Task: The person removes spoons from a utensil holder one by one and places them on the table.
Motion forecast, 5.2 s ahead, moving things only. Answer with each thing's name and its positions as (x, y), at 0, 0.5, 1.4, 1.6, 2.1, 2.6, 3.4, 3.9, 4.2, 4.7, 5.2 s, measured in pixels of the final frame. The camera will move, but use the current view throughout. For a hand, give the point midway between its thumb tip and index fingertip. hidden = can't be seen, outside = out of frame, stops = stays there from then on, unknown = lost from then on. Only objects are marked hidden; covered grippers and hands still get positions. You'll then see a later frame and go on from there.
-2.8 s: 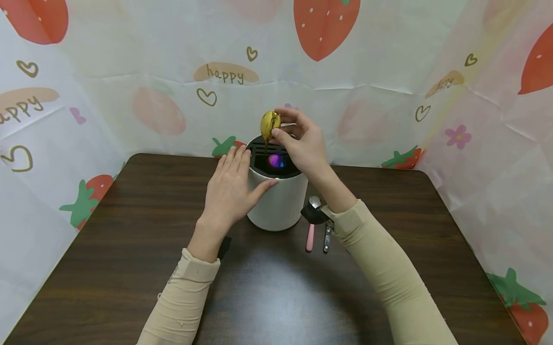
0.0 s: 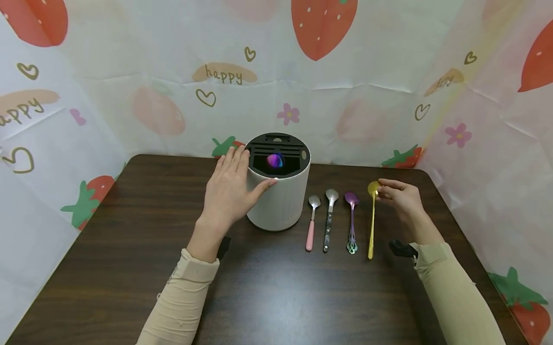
gold spoon: (373, 218) (370, 220) (370, 223) (369, 252) stops
right hand: (366, 183) (364, 188) (364, 193) (365, 193) (367, 179) (349, 154) (293, 148) (270, 161) stops

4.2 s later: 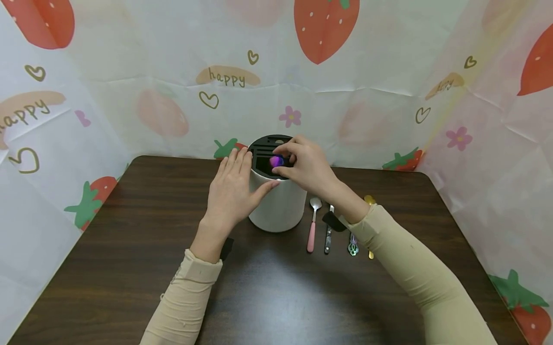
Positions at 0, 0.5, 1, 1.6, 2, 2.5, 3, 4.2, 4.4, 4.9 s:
iridescent spoon with blue handle: (276, 161) (277, 161) (276, 160) (278, 156) (281, 150) (289, 142) (302, 139) (361, 152) (368, 166) (384, 194)
right hand: (271, 164) (270, 164) (272, 161) (274, 153) (278, 143) (290, 127) (317, 115) (394, 129) (398, 139) (398, 159)

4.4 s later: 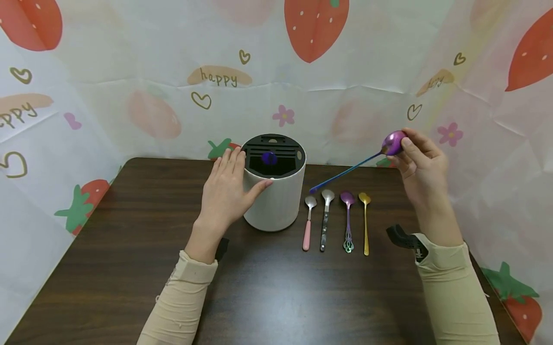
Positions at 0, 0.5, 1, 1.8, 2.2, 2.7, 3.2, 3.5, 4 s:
iridescent spoon with blue handle: (361, 163) (379, 191) (388, 205) (385, 213) (382, 216) (381, 219) (381, 222) (381, 222) (379, 200)
right hand: (390, 136) (390, 156) (385, 164) (378, 177) (374, 183) (371, 189) (371, 192) (373, 193) (378, 184)

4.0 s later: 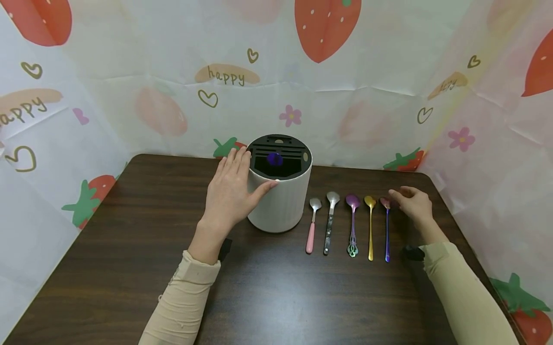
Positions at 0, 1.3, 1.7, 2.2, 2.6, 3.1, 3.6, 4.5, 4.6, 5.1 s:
dark purple spoon: (274, 159) (274, 159) (274, 159) (274, 159) (274, 159) (273, 159) (273, 160) (278, 154) (279, 153) (289, 146)
right hand: (384, 187) (331, 145) (302, 149) (275, 160) (270, 162) (270, 163) (269, 163) (275, 153) (276, 151) (290, 138)

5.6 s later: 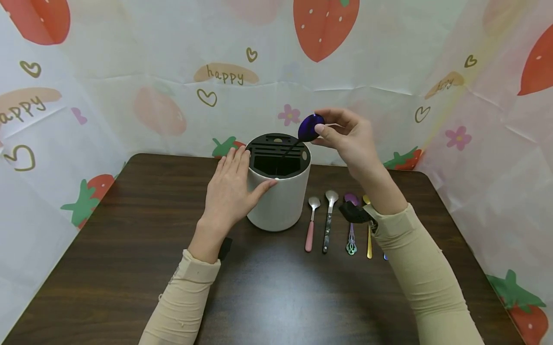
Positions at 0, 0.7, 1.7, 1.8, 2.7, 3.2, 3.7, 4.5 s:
dark purple spoon: (299, 141) (320, 136) (367, 159) (371, 165) (407, 214) (407, 222) (405, 227) hidden
right hand: (309, 125) (346, 115) (396, 134) (397, 140) (403, 172) (399, 184) (393, 190) unknown

